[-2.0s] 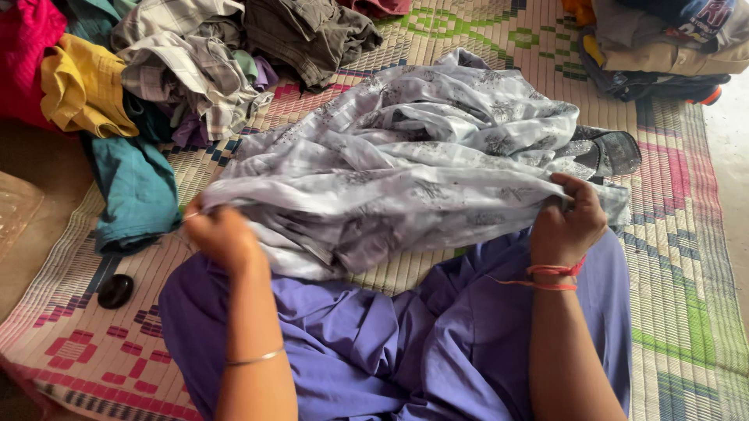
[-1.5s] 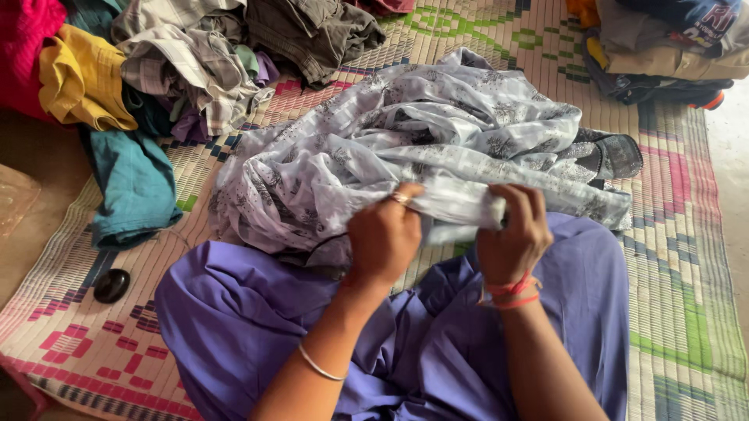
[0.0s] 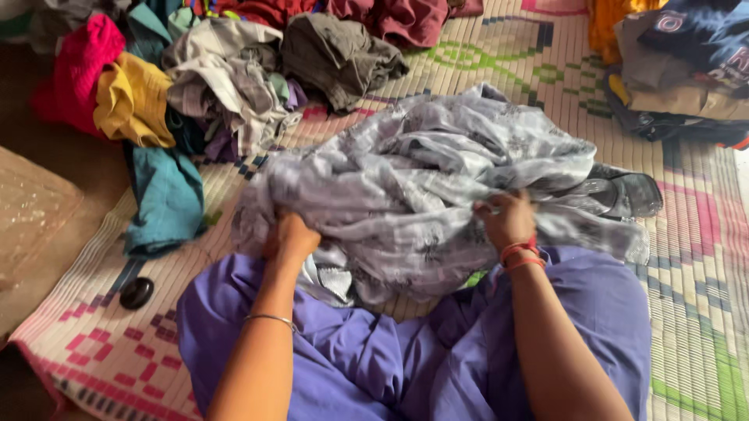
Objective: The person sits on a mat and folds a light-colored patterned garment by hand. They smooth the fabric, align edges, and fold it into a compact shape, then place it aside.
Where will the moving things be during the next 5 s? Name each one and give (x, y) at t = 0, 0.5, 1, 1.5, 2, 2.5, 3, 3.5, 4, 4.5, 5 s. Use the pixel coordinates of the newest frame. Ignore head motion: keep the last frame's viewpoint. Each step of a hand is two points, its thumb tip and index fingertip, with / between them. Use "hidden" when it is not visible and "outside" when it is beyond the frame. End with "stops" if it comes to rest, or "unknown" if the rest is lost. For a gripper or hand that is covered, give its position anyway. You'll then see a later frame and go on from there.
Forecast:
light grey floral patterned saree: (427, 193) (413, 204) (403, 121) (407, 139) (424, 141) (453, 147) (455, 146) (456, 145) (454, 141) (455, 140) (448, 151)
left hand: (303, 219)/(261, 180) (394, 138)/(349, 103) (382, 136)/(376, 165) (444, 264)/(423, 240) (496, 301)/(512, 282) (538, 291)/(558, 292) (524, 280)/(539, 275) (559, 320)/(557, 283) (567, 330)/(569, 287) (572, 332)/(581, 306) (509, 342)/(509, 304)
right hand: (478, 208)/(491, 205) (472, 154)/(462, 158) (539, 152)/(530, 161) (495, 251)/(498, 238) (519, 292)/(541, 253) (635, 303)/(654, 268) (551, 290)/(546, 273) (571, 315)/(567, 294) (574, 333)/(562, 314) (569, 343)/(572, 317) (669, 362)/(666, 345)

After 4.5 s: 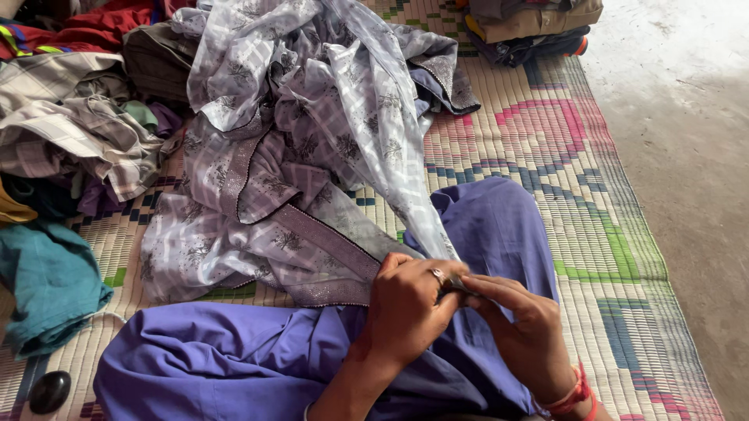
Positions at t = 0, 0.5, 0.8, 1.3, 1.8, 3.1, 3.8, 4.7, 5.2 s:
light grey floral patterned saree: (307, 146) (311, 157) (325, 160) (334, 164) (326, 166) (340, 154) (331, 100) (338, 154) (314, 144)
left hand: (466, 291)/(465, 265) (427, 317)/(417, 281) (392, 305)/(374, 265) (311, 287)/(293, 268) (298, 283)/(299, 274) (323, 288)/(333, 274) (290, 178)/(270, 180) (363, 285)/(360, 270) (422, 253)/(410, 249)
right hand: (470, 299)/(465, 276) (551, 282)/(544, 269) (586, 265)/(584, 251) (581, 249)/(577, 245) (589, 200)/(582, 198) (622, 217)/(612, 214) (649, 24)/(648, 24) (590, 177)/(591, 175) (460, 235)/(453, 197)

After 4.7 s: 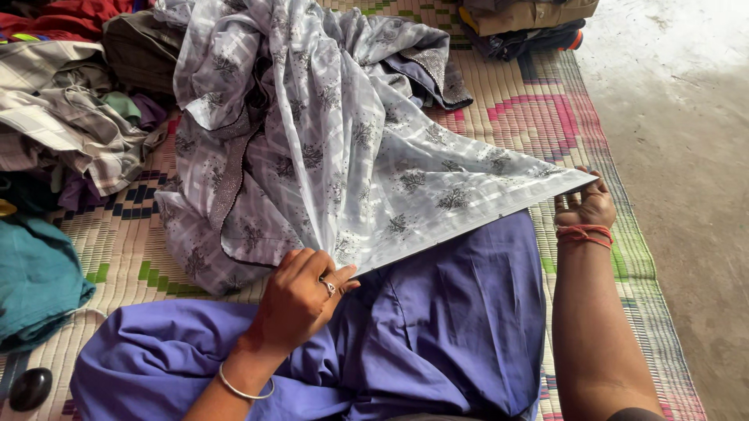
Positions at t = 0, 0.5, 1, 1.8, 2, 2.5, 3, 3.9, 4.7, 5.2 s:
light grey floral patterned saree: (334, 146) (305, 138) (304, 146) (301, 138) (300, 145) (299, 152) (304, 150) (295, 152) (301, 152) (318, 150)
left hand: (353, 285)/(351, 270) (414, 255)/(402, 250) (370, 232)/(364, 221) (287, 255)/(270, 233) (301, 260)/(278, 237) (309, 242)/(309, 240) (339, 265)/(333, 250) (313, 269)/(322, 262) (371, 246)/(352, 222) (202, 239)/(201, 219)
right hand: (594, 175)/(596, 173) (456, 235)/(449, 195) (474, 223)/(479, 218) (467, 190)/(478, 189) (472, 213)/(477, 208) (495, 206)/(499, 204) (501, 201)/(510, 198) (485, 197)/(496, 198) (499, 209)/(501, 212) (559, 176)/(551, 187)

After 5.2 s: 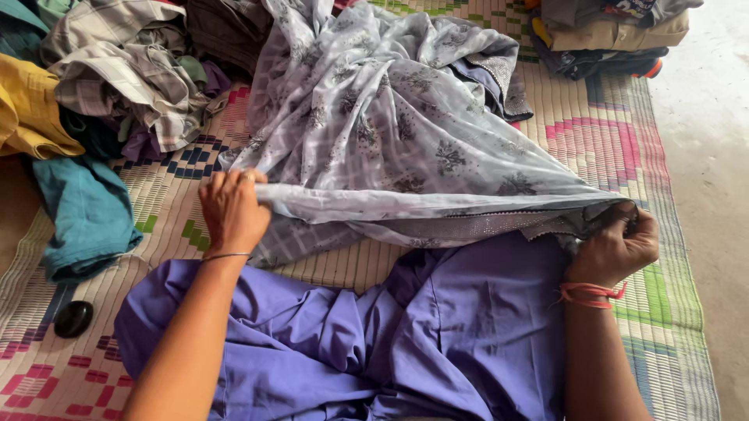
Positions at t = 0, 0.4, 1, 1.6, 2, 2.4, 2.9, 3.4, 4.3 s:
left hand: (258, 202)/(261, 183) (464, 236)/(480, 217) (418, 252)/(408, 241) (381, 233)/(413, 204) (358, 214)/(365, 209) (335, 270)/(324, 257) (292, 264)/(288, 258) (246, 170)/(237, 169) (306, 225)/(318, 218)
right hand: (627, 199)/(616, 209) (614, 201)/(605, 210) (614, 207)/(604, 213) (613, 201)/(601, 211) (607, 204)/(599, 212) (592, 197)/(590, 205) (590, 196)/(589, 200) (567, 75)/(562, 78) (545, 127)/(548, 134)

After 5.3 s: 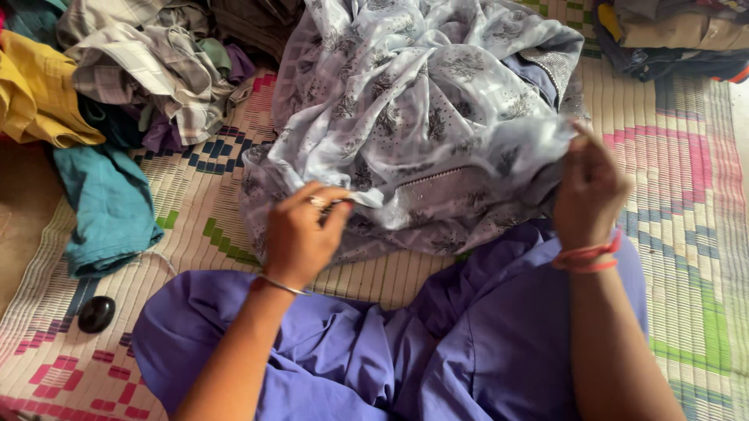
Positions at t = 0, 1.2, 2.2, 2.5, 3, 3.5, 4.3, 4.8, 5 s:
light grey floral patterned saree: (415, 129) (420, 168) (414, 162) outside (428, 60) (437, 69) (431, 80) (442, 66) (439, 63)
left hand: (347, 203)/(345, 198) (152, 200)/(148, 202) (433, 125)/(424, 75) (270, 47)/(262, 30) (355, 164)/(347, 124) (486, 160)/(497, 144) (401, 156)/(414, 122) (560, 159)/(558, 142) (570, 145)/(573, 134)
right hand: (576, 144)/(576, 127) (679, 171)/(668, 177) (445, 127)/(439, 124) outside (619, 154)/(621, 151) (591, 193)/(595, 179) (596, 173)/(610, 166) (599, 166)/(610, 157) (595, 164)/(605, 152)

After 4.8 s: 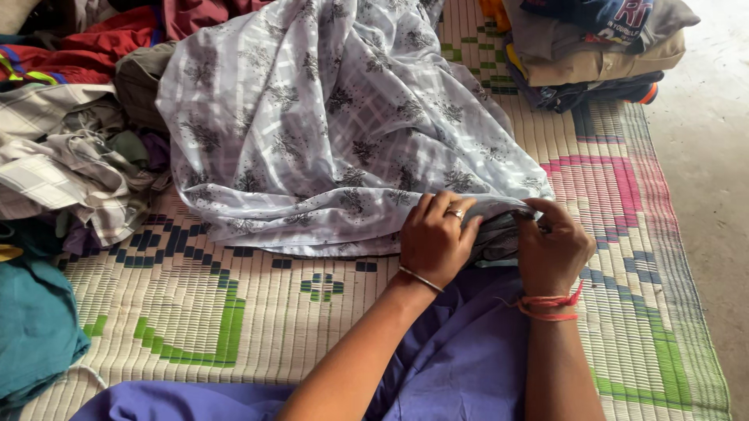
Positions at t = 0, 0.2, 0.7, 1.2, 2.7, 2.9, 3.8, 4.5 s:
light grey floral patterned saree: (345, 134) (340, 134) (338, 136) (344, 139) (326, 143) (317, 145) (326, 151) (354, 166)
left hand: (477, 217)/(472, 201) (483, 204)/(483, 193) (431, 220)/(437, 217) (358, 242)/(369, 232) (353, 280)/(353, 275) (370, 287)/(374, 274) (158, 205)/(159, 190) (301, 265)/(296, 251)
right hand: (521, 212)/(530, 203) (516, 213)/(522, 200) (525, 210)/(529, 197) (541, 203)/(547, 189) (380, 294)/(377, 239) (382, 285)/(381, 267) (556, 231)/(551, 223) (570, 195)/(573, 201)

